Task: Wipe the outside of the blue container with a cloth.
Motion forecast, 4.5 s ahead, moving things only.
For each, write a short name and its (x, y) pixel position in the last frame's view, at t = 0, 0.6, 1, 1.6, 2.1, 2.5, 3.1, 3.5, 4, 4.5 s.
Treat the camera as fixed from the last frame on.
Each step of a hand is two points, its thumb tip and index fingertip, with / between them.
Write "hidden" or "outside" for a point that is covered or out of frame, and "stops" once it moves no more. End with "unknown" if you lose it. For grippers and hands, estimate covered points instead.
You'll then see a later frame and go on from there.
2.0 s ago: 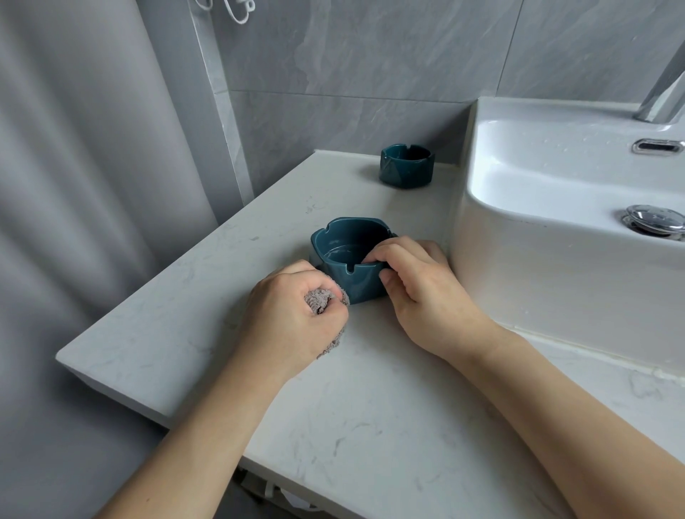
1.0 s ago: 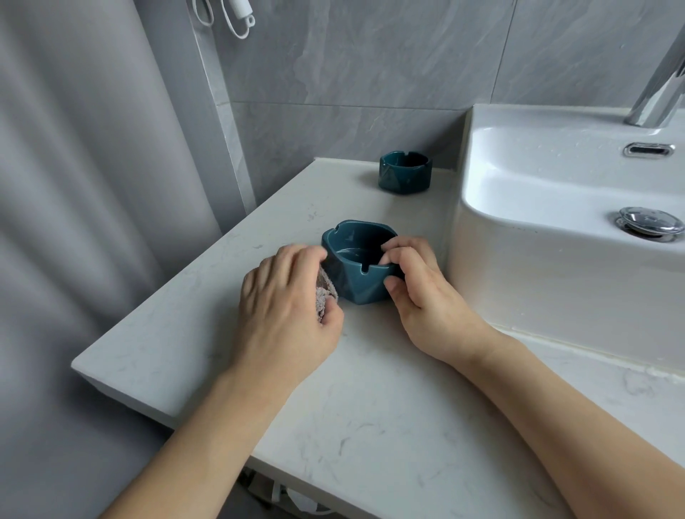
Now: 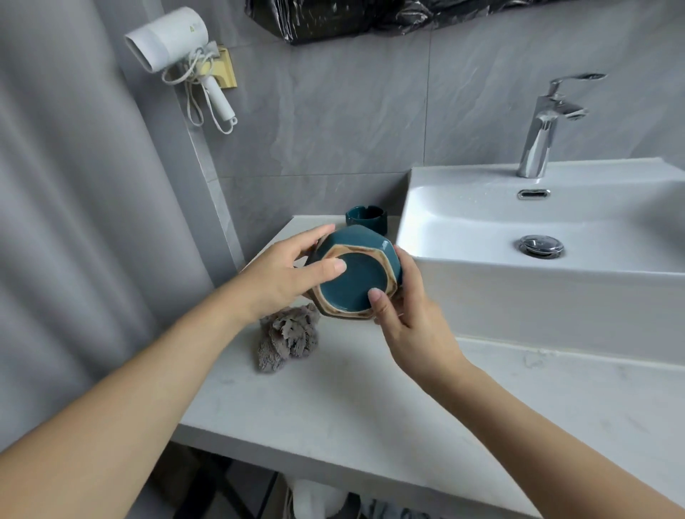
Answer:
teal hexagonal container with tan base ring: (354, 273) (374, 350) (377, 360) (377, 361) (375, 355) (376, 353) (380, 354) (393, 355) (392, 360) (377, 350)
gray cleaning cloth: (287, 336) (287, 336) (287, 336) (299, 334) (338, 300) (364, 318) (351, 342) (402, 372) (421, 338) (306, 340)
left hand: (347, 265)/(342, 233) (361, 321)/(365, 347) (364, 329)/(366, 358) (314, 317)/(304, 298) (349, 285)/(351, 271) (367, 298)/(366, 301) (347, 327)/(347, 316) (388, 371)/(390, 348) (410, 316)/(400, 309) (314, 318)/(306, 315)
right hand: (370, 289)/(388, 243) (398, 340)/(409, 354) (401, 349)/(409, 369) (367, 387)/(432, 332) (337, 393)/(415, 328) (341, 390)/(402, 336) (343, 391)/(401, 341) (354, 384)/(400, 345) (347, 387)/(402, 344) (346, 386)/(403, 346)

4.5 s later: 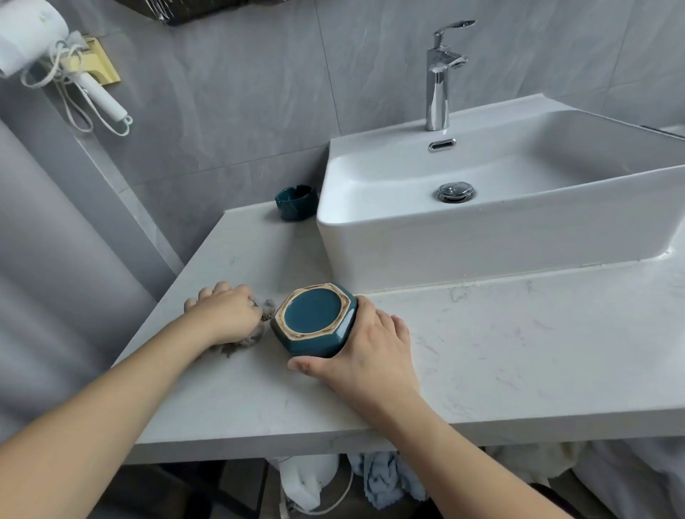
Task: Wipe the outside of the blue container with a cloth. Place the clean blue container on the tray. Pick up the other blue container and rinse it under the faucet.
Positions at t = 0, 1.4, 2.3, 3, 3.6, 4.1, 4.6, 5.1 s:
teal hexagonal container with tan base ring: (315, 320) (394, 276) outside (639, 80) (584, 140) (589, 129) stops
gray cleaning cloth: (245, 329) hidden hidden hidden hidden hidden (248, 280) (248, 280)
left hand: (255, 307)/(248, 306) (382, 309)/(365, 250) outside (587, 82)/(588, 97) (562, 135)/(558, 145) (599, 102)/(590, 107) (474, 117)/(465, 119) (265, 139)/(273, 144)
right hand: (288, 360)/(341, 310) (434, 304)/(419, 245) outside (673, 102)/(672, 86) (613, 164)/(606, 150) (652, 90)/(642, 82) (536, 93)/(525, 85) (341, 129)/(333, 130)

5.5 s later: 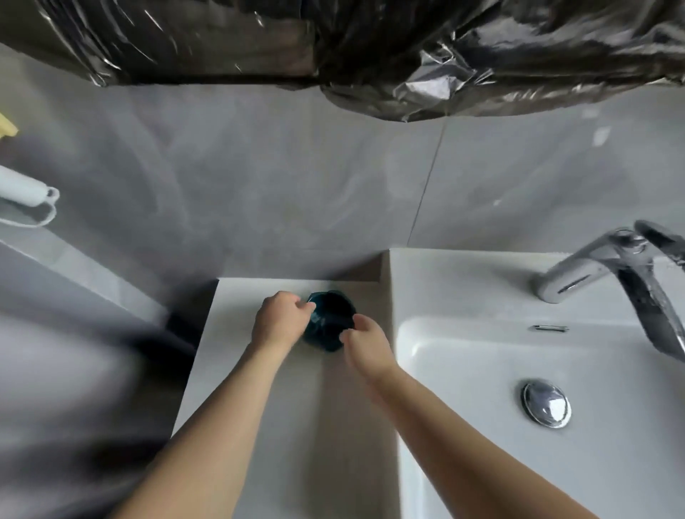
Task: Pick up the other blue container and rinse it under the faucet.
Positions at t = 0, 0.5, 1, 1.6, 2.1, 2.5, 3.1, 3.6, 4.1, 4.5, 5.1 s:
teal faceted container with white base ring: (329, 320) (325, 310) (575, 430) (627, 365) (633, 370) (617, 362) (593, 354) (586, 396) (632, 402) (609, 377) (614, 384)
left hand: (308, 306)/(292, 321) (292, 296)/(276, 314) (568, 397)/(544, 410) outside outside (592, 341)/(579, 323) (601, 342)/(606, 315) (611, 378)/(592, 394) (616, 396)/(637, 415) (615, 375)/(615, 387) (641, 433)/(595, 351)
right hand: (347, 341)/(346, 319) (349, 317)/(357, 303) (638, 440)/(598, 416) outside/(667, 355) outside/(672, 370) (683, 383)/(656, 364) (638, 370)/(628, 347) (636, 408)/(612, 416) outside (640, 440)/(649, 387) (647, 429)/(652, 405)

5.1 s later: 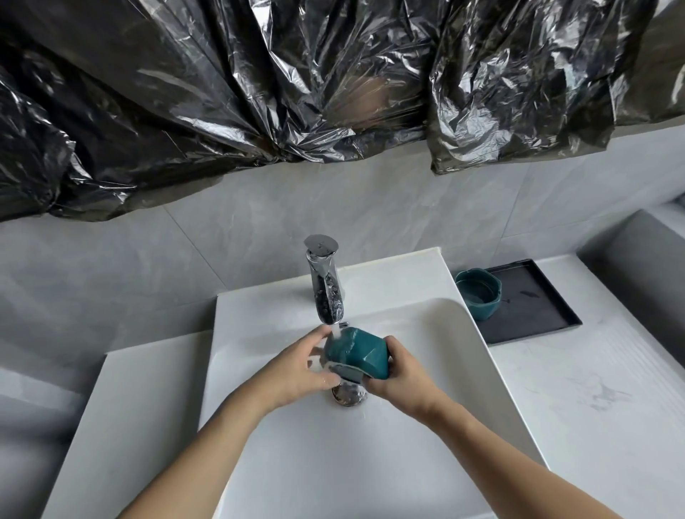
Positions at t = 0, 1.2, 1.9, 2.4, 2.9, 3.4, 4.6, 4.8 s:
teal faceted container with white base ring: (356, 355) (340, 356) (342, 352) (336, 354) (331, 367) (345, 359) (316, 413) (287, 424)
left hand: (342, 384)/(335, 334) (334, 369)/(332, 334) (334, 368)/(327, 338) (326, 367)/(322, 341) (322, 369)/(329, 377) (314, 294)/(330, 248) (288, 419)/(299, 425) (231, 415)/(238, 424)
right hand: (366, 382)/(374, 363) (354, 373)/(353, 333) (354, 370)/(357, 343) (352, 366)/(354, 339) (342, 358)/(355, 363) (363, 351)/(367, 360) (333, 412)/(330, 408) (305, 428)/(305, 426)

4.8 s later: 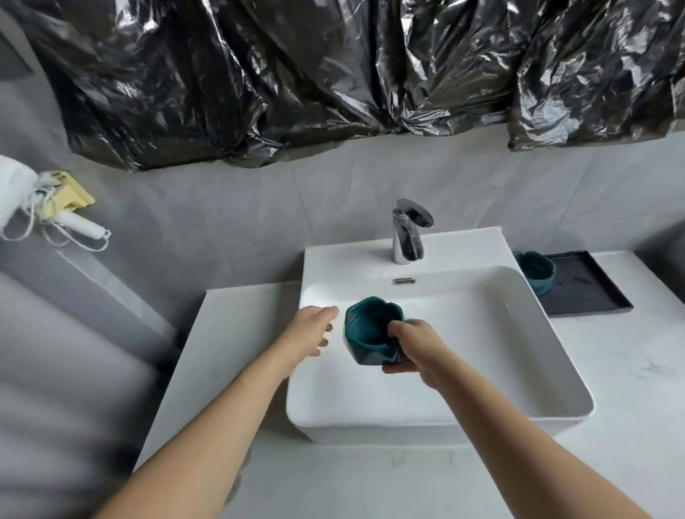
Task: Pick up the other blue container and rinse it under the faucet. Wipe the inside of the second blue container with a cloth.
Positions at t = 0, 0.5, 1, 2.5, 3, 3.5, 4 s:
teal faceted container with white base ring: (374, 331) (337, 347) (356, 348) (444, 319) (446, 324) (442, 323) (449, 341)
gray cleaning cloth: (236, 482) (211, 481) (249, 333) (439, 319) (440, 368) (424, 370) (430, 375)
left hand: (339, 310)/(339, 322) (242, 452)/(223, 439) (273, 317)/(265, 316) (429, 348)/(426, 316) (442, 353)/(433, 338) (421, 342)/(423, 339) (429, 354)/(430, 344)
right hand: (389, 332)/(386, 336) (344, 355)/(348, 356) (365, 352)/(365, 350) (446, 304)/(454, 314) (447, 310)/(447, 319) (452, 323)/(444, 293) (446, 335)/(455, 324)

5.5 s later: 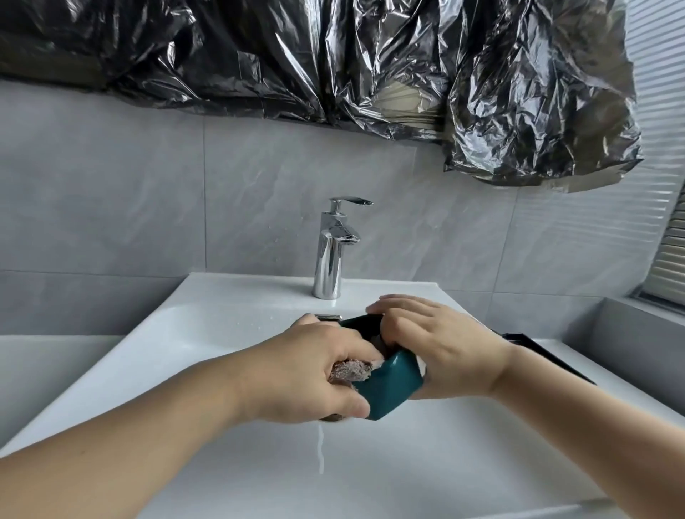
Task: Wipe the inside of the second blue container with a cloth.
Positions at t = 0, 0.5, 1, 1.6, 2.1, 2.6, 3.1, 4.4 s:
teal faceted container with white base ring: (380, 366) (379, 390) (396, 375) (387, 378) (385, 385) (389, 388) (397, 390) (389, 362)
gray cleaning cloth: (354, 368) (350, 382) (364, 380) (356, 378) (349, 384) (370, 377) (368, 389) (374, 365)
left hand: (372, 406)/(386, 384) (370, 422)/(358, 407) (374, 416)/(365, 398) (366, 416)/(376, 405) (352, 412)/(387, 410) (382, 431)/(388, 399) (371, 432)/(369, 407) (406, 423)/(403, 365)
right hand: (376, 364)/(385, 334) (377, 368)/(383, 354) (386, 354)/(394, 334) (383, 361)/(386, 333) (386, 366)/(394, 346) (379, 369)/(388, 347) (392, 375)/(397, 347) (408, 345)/(395, 329)

